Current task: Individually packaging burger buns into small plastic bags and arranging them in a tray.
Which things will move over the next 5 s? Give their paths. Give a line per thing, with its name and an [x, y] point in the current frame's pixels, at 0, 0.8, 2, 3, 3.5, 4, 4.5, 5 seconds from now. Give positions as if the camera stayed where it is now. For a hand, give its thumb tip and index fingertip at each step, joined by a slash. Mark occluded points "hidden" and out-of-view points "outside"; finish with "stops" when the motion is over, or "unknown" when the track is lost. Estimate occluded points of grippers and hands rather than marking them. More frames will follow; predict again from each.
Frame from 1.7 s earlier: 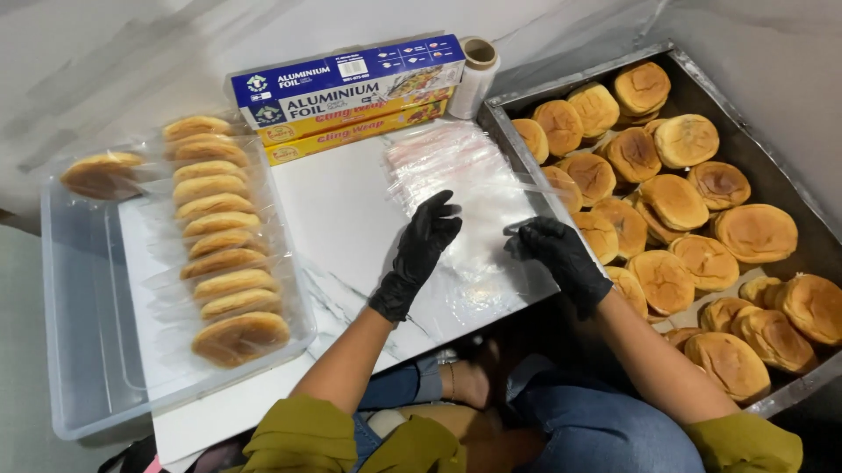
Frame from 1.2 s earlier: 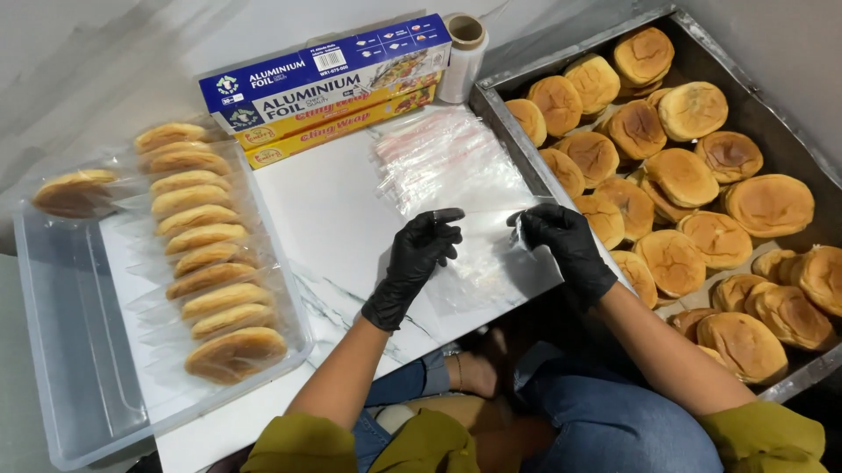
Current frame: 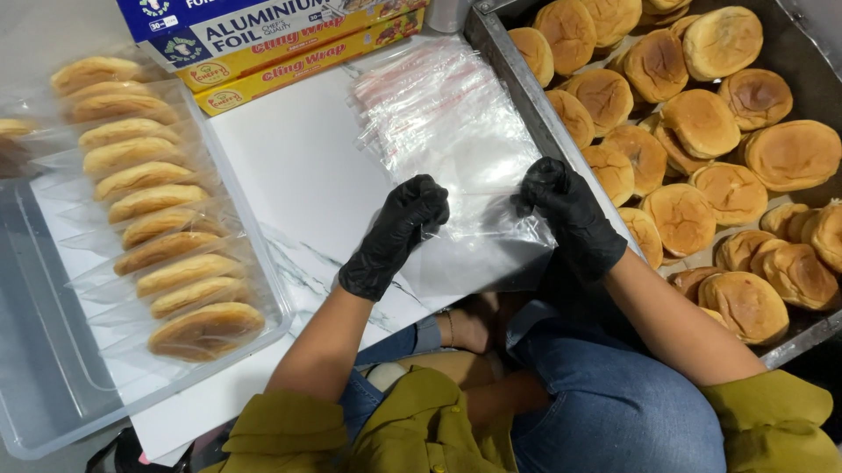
clear plastic zip bag: [482, 240] [496, 205] [479, 217] [466, 207] [454, 223] [475, 240] [471, 246] [479, 244]
left hand: [444, 194]/[437, 195] [448, 192]/[449, 196] [435, 187]/[424, 180] [406, 173]/[402, 167] [395, 169]/[389, 166] [448, 206]/[444, 195] [440, 208]/[440, 203] [450, 211]/[452, 202]
right hand: [516, 184]/[519, 182] [558, 146]/[559, 154] [542, 179]/[538, 129] [484, 250]/[475, 213] [507, 274]/[492, 251] [520, 205]/[526, 183] [509, 204]/[516, 185] [596, 128]/[607, 107]

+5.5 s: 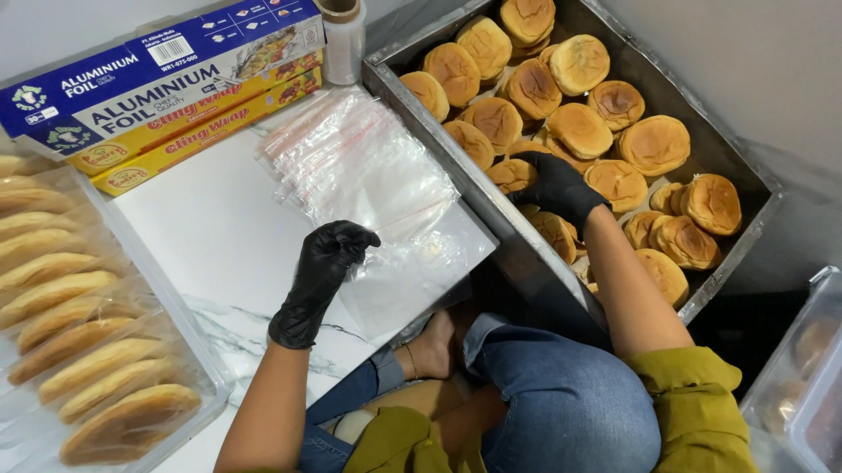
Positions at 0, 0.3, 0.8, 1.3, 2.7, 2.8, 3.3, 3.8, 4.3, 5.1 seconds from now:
clear plastic zip bag: [407, 265] [404, 260] [405, 259] [414, 270] [399, 286] [399, 287] [404, 278] [406, 286] [408, 269] [394, 266]
golden burger bun: [512, 177] [529, 142] [494, 150] [428, 212] [405, 241] [408, 240] [428, 218] [423, 225] [458, 189] [389, 125]
left hand: [368, 238]/[371, 235] [364, 231]/[363, 222] [354, 223]/[360, 205] [363, 236]/[381, 225] [397, 250]/[384, 261] [385, 245]/[384, 270] [360, 224]/[409, 245] [402, 253]/[401, 245] [382, 246]/[377, 215] [343, 230]/[357, 227]
right hand: [504, 200]/[510, 160] [532, 135]/[552, 127] [485, 161]/[511, 122] [425, 244]/[440, 160] [414, 238]/[398, 235] [406, 238]/[399, 226] [427, 226]/[429, 190] [420, 254]/[432, 187] [467, 170]/[464, 156] [403, 123]/[406, 75]

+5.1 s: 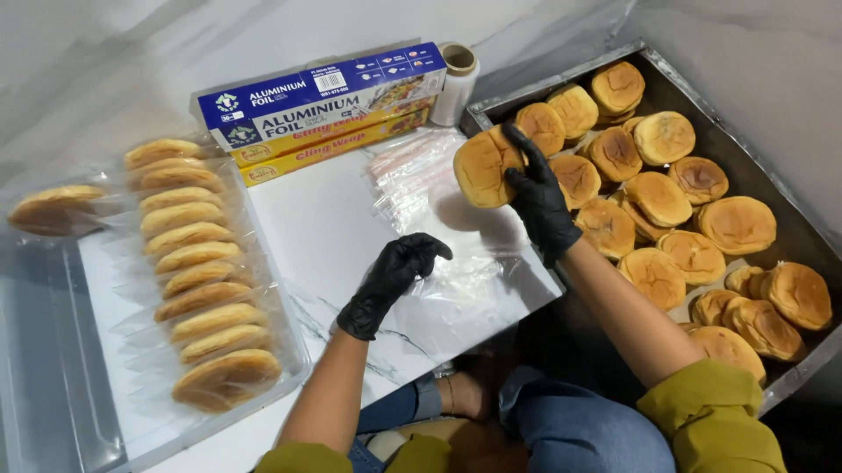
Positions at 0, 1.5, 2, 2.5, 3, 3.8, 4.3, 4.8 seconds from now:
clear plastic zip bag: [470, 292] [476, 276] [475, 283] [465, 277] [460, 273] [463, 264] [466, 271] [462, 264]
golden burger bun: [489, 167] [476, 224] [474, 244] [466, 248] [461, 248] [465, 240] [468, 251] [461, 246]
left hand: [431, 251]/[442, 250] [434, 240]/[432, 237] [435, 240]/[429, 240] [435, 235]/[420, 242] [433, 231]/[417, 240] [451, 247]/[449, 234] [465, 261]/[465, 237] [457, 250]/[456, 223]
right hand: [503, 166]/[513, 127] [469, 259]/[464, 186] [463, 242]/[454, 205] [476, 230]/[467, 206] [467, 241]/[459, 204] [478, 224]/[480, 204] [487, 208]/[494, 205] [473, 232]/[475, 215]

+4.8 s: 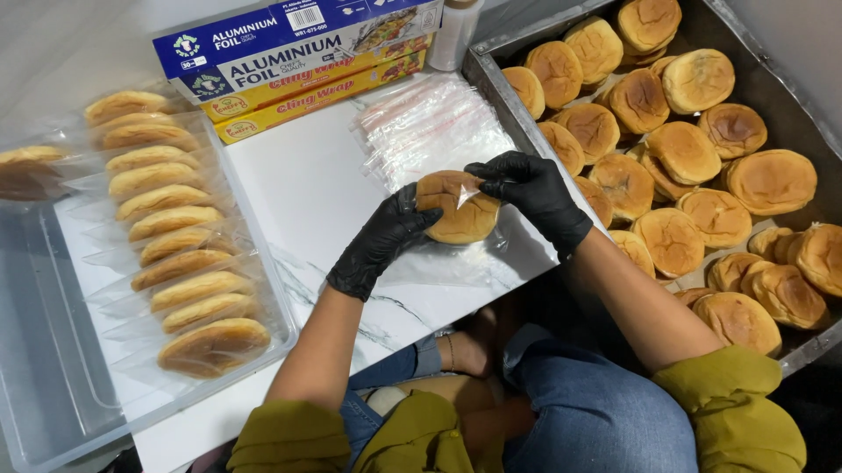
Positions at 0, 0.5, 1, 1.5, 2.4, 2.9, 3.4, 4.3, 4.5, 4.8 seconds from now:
clear plastic zip bag: [459, 226] [458, 232] [459, 232] [466, 193] [445, 187] [463, 191] [464, 183] [442, 182] stops
golden burger bun: [458, 206] [459, 216] [462, 223] [477, 176] [455, 179] [463, 187] [462, 180] [435, 182] stops
left hand: [453, 212]/[452, 181] [450, 207]/[451, 183] [428, 179]/[449, 167] [368, 165]/[425, 164] [449, 192]/[437, 161] [457, 200]/[449, 174] [418, 170]/[414, 177] [440, 192]/[430, 165] stops
right hand: [472, 191]/[474, 172] [482, 174]/[477, 164] [469, 206]/[472, 178] [497, 162]/[512, 142] [526, 146]/[520, 142] [491, 191]/[494, 163] [488, 185]/[493, 173] [484, 184]/[490, 150] [483, 184]/[485, 156] [485, 195]/[488, 173]

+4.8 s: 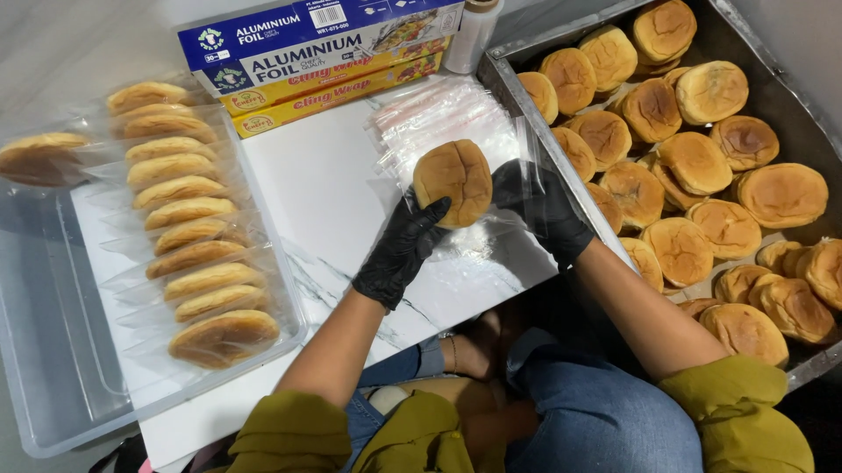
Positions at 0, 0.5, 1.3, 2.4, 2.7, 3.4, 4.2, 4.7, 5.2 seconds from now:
clear plastic zip bag: [458, 183] [455, 194] [437, 187] [442, 183] [463, 172] [469, 174] [437, 172] [439, 178] [457, 180]
golden burger bun: [453, 184] [445, 194] [424, 183] [427, 180] [458, 183] [463, 191] [442, 193] [447, 198] [459, 201]
left hand: [451, 193]/[444, 169] [449, 202]/[446, 180] [430, 185]/[426, 170] [408, 174]/[412, 159] [430, 181]/[427, 159] [410, 170]/[417, 151] [437, 181]/[426, 158] [450, 183]/[437, 156] [444, 167]/[448, 152]
right hand: [495, 198]/[498, 175] [496, 189]/[491, 178] [510, 196]/[503, 173] [483, 182]/[490, 180] [521, 154]/[524, 160] [486, 166]/[496, 166] [488, 192]/[490, 178] [478, 180]/[486, 145] [499, 165]/[494, 158]

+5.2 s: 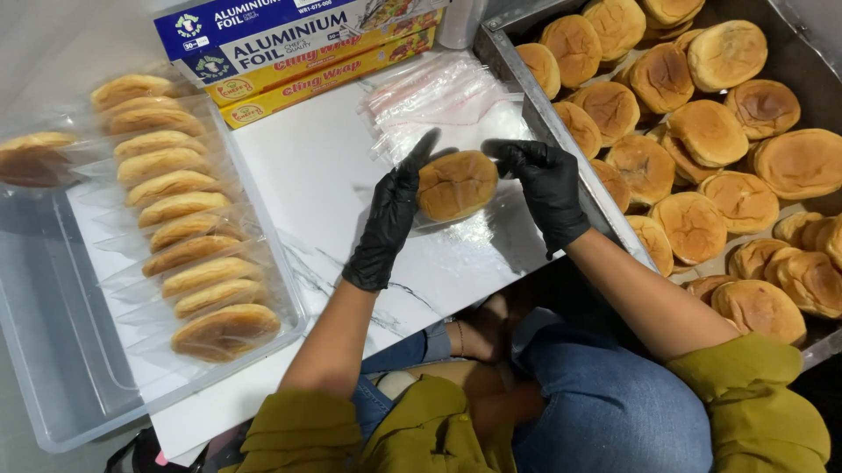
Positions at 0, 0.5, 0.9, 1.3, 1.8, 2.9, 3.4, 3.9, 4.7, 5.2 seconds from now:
clear plastic zip bag: [454, 163] [456, 159] [458, 168] [475, 152] [471, 155] [429, 131] [459, 148] stops
golden burger bun: [457, 185] [456, 181] [458, 193] [472, 171] [471, 174] [430, 154] [458, 169] [466, 184] [464, 149] [460, 144]
left hand: [438, 151]/[443, 134] [422, 144]/[438, 140] [432, 153]/[442, 144] [418, 162]/[413, 146] [404, 164]/[402, 157] [417, 158]/[409, 148] [444, 173]/[431, 155] [428, 159]/[440, 148] [420, 163]/[429, 157] [431, 169]/[425, 165]
right hand: [497, 146]/[492, 138] [509, 137]/[501, 140] [469, 184]/[476, 170] [479, 156]/[492, 148] [478, 160]/[490, 151] [481, 171]/[481, 169] [492, 143]/[499, 146] [496, 135]/[491, 137] [513, 143]/[515, 132] [509, 147]/[512, 142]

